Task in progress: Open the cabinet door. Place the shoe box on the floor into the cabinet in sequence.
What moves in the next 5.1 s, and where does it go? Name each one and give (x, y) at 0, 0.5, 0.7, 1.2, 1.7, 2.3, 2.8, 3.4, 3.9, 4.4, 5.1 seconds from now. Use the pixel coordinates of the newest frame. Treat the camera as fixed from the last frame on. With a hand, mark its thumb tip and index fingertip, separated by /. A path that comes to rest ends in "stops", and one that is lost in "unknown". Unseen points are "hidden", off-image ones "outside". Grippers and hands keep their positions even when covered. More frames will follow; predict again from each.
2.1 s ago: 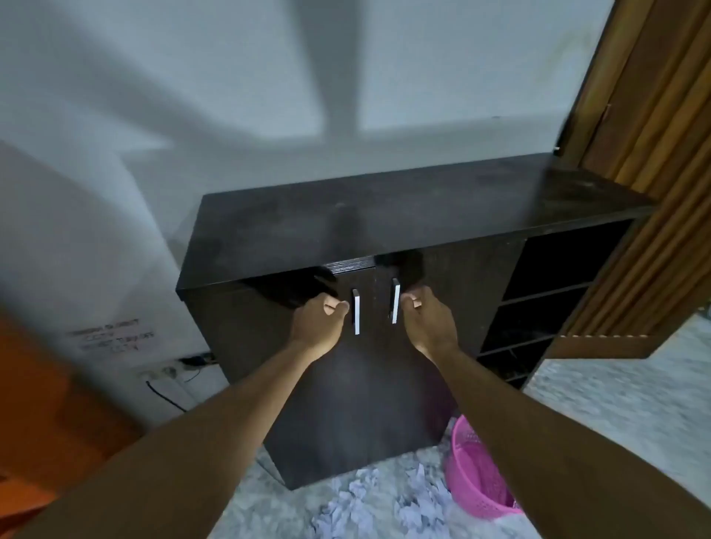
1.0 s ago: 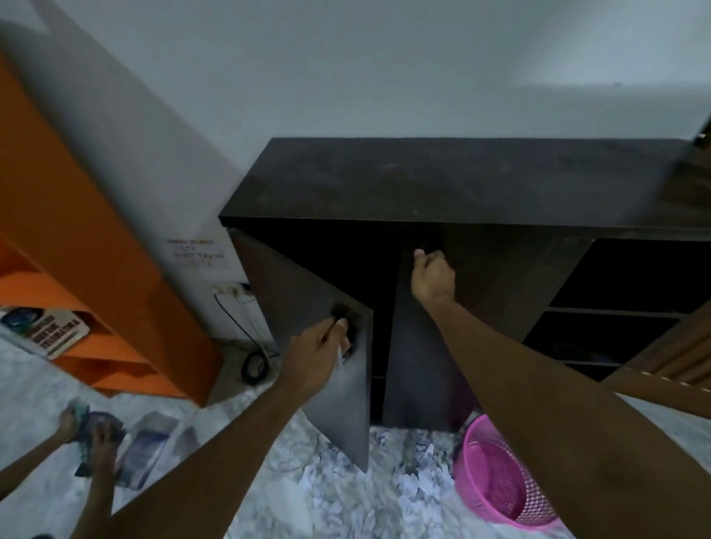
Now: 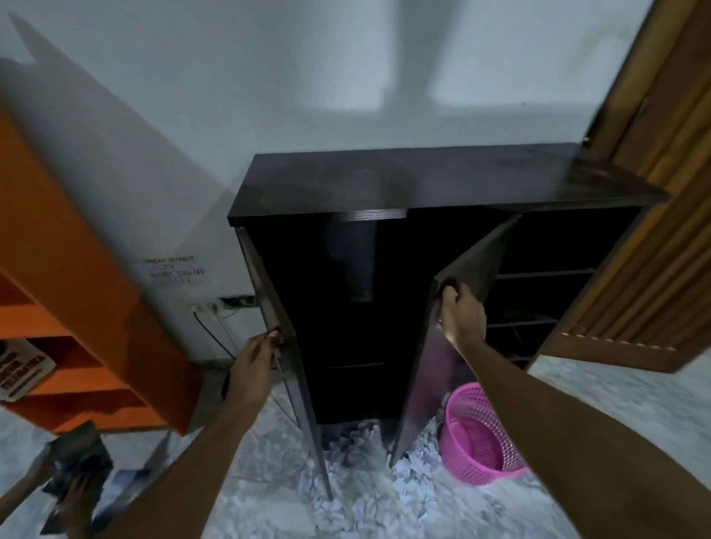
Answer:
dark cabinet door: (291, 361) (281, 379) (274, 381) (263, 397) (261, 377) stops
dark cabinet door: (447, 339) (500, 357) (503, 355) (502, 353) (494, 353) stops
dark grey Onitsuka Tiger shoe box: hidden hidden hidden hidden outside outside outside outside outside (413, 503) (345, 405)
left hand: (271, 334)/(284, 341) (257, 338)/(270, 351) (243, 351)/(254, 364) (199, 386)/(195, 388) (346, 429)/(348, 417) (412, 441)/(416, 437) outside outside outside (392, 460)/(395, 461) (319, 401)/(319, 401)
right hand: (449, 288)/(446, 296) (536, 341)/(549, 344) (555, 338)/(547, 359) (566, 368)/(565, 387) (526, 435)/(521, 433) outside outside outside outside outside (375, 410)/(381, 399)

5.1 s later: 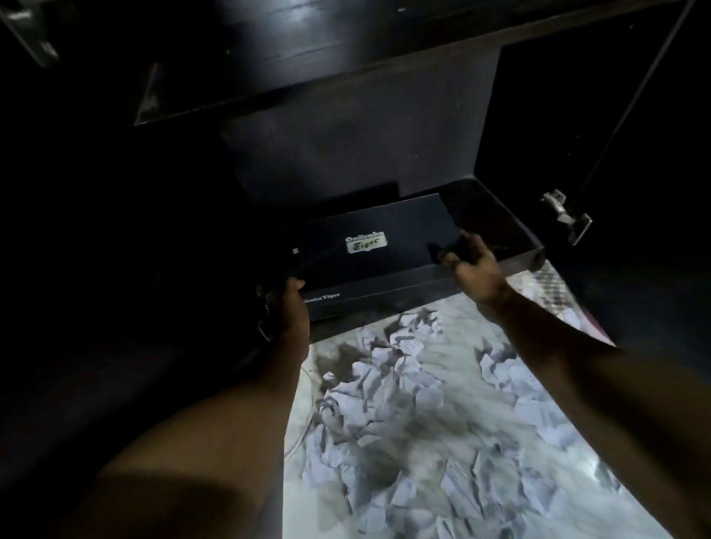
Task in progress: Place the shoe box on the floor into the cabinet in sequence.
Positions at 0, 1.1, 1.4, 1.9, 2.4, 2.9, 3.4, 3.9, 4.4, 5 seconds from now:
dark grey Onitsuka Tiger shoe box: (372, 253) (386, 272) stops
tan shoe box with diamond logo: outside outside outside outside outside (642, 316) (359, 204) (340, 219) (367, 225) (367, 225)
left hand: (304, 274)/(307, 281) (539, 342)/(539, 352) outside outside outside (482, 273)/(463, 285) (283, 229)/(266, 249) (296, 246)/(244, 256) (669, 349)/(682, 337) outside
right hand: (442, 264)/(448, 239) (610, 361)/(593, 333) outside unknown

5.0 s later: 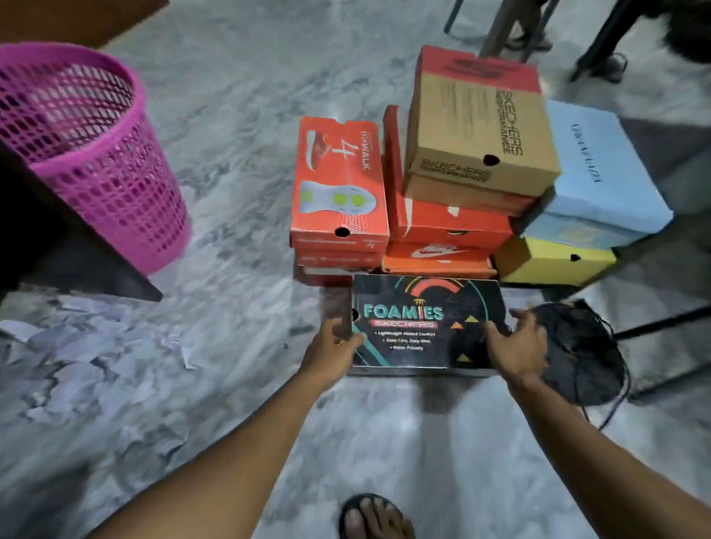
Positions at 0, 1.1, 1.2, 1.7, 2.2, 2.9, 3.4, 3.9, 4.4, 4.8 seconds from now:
orange GoWalk 4 shoe box: (339, 187) (339, 187) (339, 187) (339, 187) (339, 187) (339, 187) (335, 177) (308, 211) (216, 323) (37, 466)
left hand: (364, 331)/(349, 323) outside unknown
right hand: (484, 323)/(506, 318) (27, 362)/(87, 345) outside outside outside (94, 269)/(92, 280) (362, 210)/(379, 220) (345, 216)/(362, 227) (284, 265)/(303, 261) (92, 341)/(124, 313)

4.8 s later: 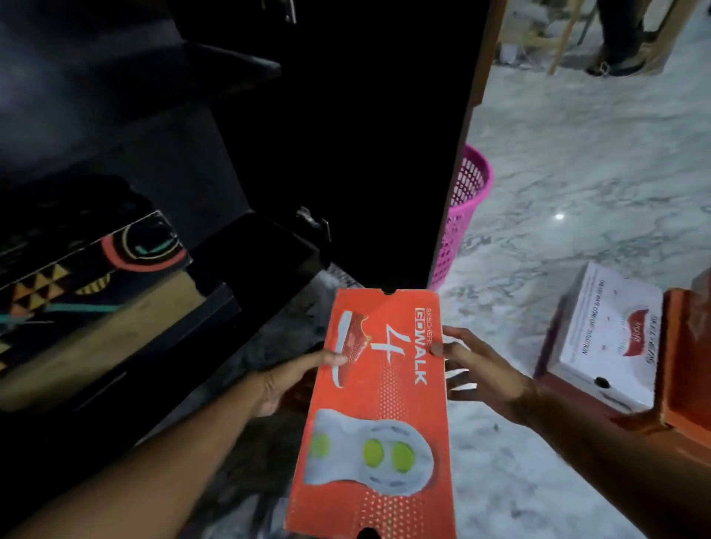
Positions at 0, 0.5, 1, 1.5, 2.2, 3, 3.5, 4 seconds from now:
orange GoWalk 4 shoe box: (375, 411) (308, 289) (250, 256) (236, 242) (265, 260) stops
white Skechers Arch Fit shoe box: (609, 339) (609, 339) (609, 339) (609, 339) (609, 339) (599, 339) (567, 363) (405, 384)
left hand: (351, 367)/(354, 375) (266, 269)/(274, 284) (255, 288)/(265, 300) (251, 292)/(262, 298) (476, 343)/(481, 346) (554, 334)/(542, 334) (494, 359)/(490, 345) (379, 331)/(389, 352)
right hand: (432, 348)/(432, 333) (362, 325)/(363, 333) (290, 266)/(294, 280) (279, 258)/(275, 263) (564, 349)/(562, 341) (608, 377)/(602, 375) (618, 347)/(603, 358) (459, 329)/(457, 309)

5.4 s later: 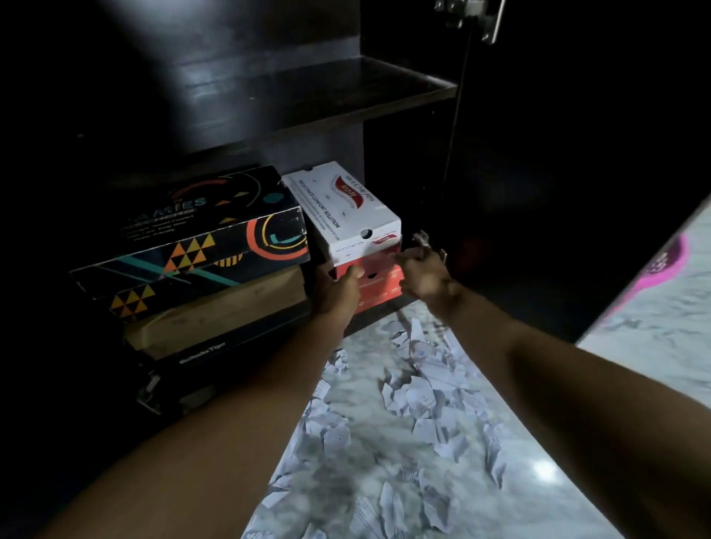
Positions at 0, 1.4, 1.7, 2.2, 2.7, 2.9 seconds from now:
white Skechers Arch Fit shoe box: (344, 213) hidden hidden (345, 228) stops
tan and red Skechers Performance shoe box: hidden outside outside outside outside (591, 420)
left hand: (366, 265)/(343, 265) outside outside outside (585, 298)/(563, 336) (404, 211)/(436, 242)

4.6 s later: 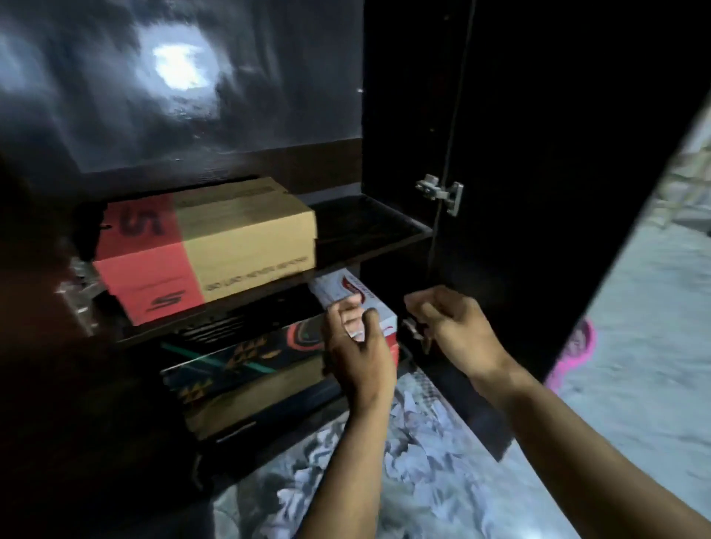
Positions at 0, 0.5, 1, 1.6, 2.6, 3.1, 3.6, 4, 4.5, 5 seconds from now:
red-orange Nike shoe box: hidden outside outside outside (409, 334) (291, 164) (225, 162) (248, 180) (248, 180) hidden
left hand: (368, 309)/(363, 298) (689, 509)/(693, 518) outside outside (282, 240)/(305, 246) (89, 121)/(82, 167) (83, 170)/(60, 222) (154, 211)/(111, 217) (547, 311)/(547, 300) outside
right hand: (415, 308)/(404, 308) outside outside outside (572, 352)/(519, 332) (376, 236)/(371, 230) (300, 129)/(306, 144) (327, 162)/(340, 164) (605, 363)/(596, 359) outside

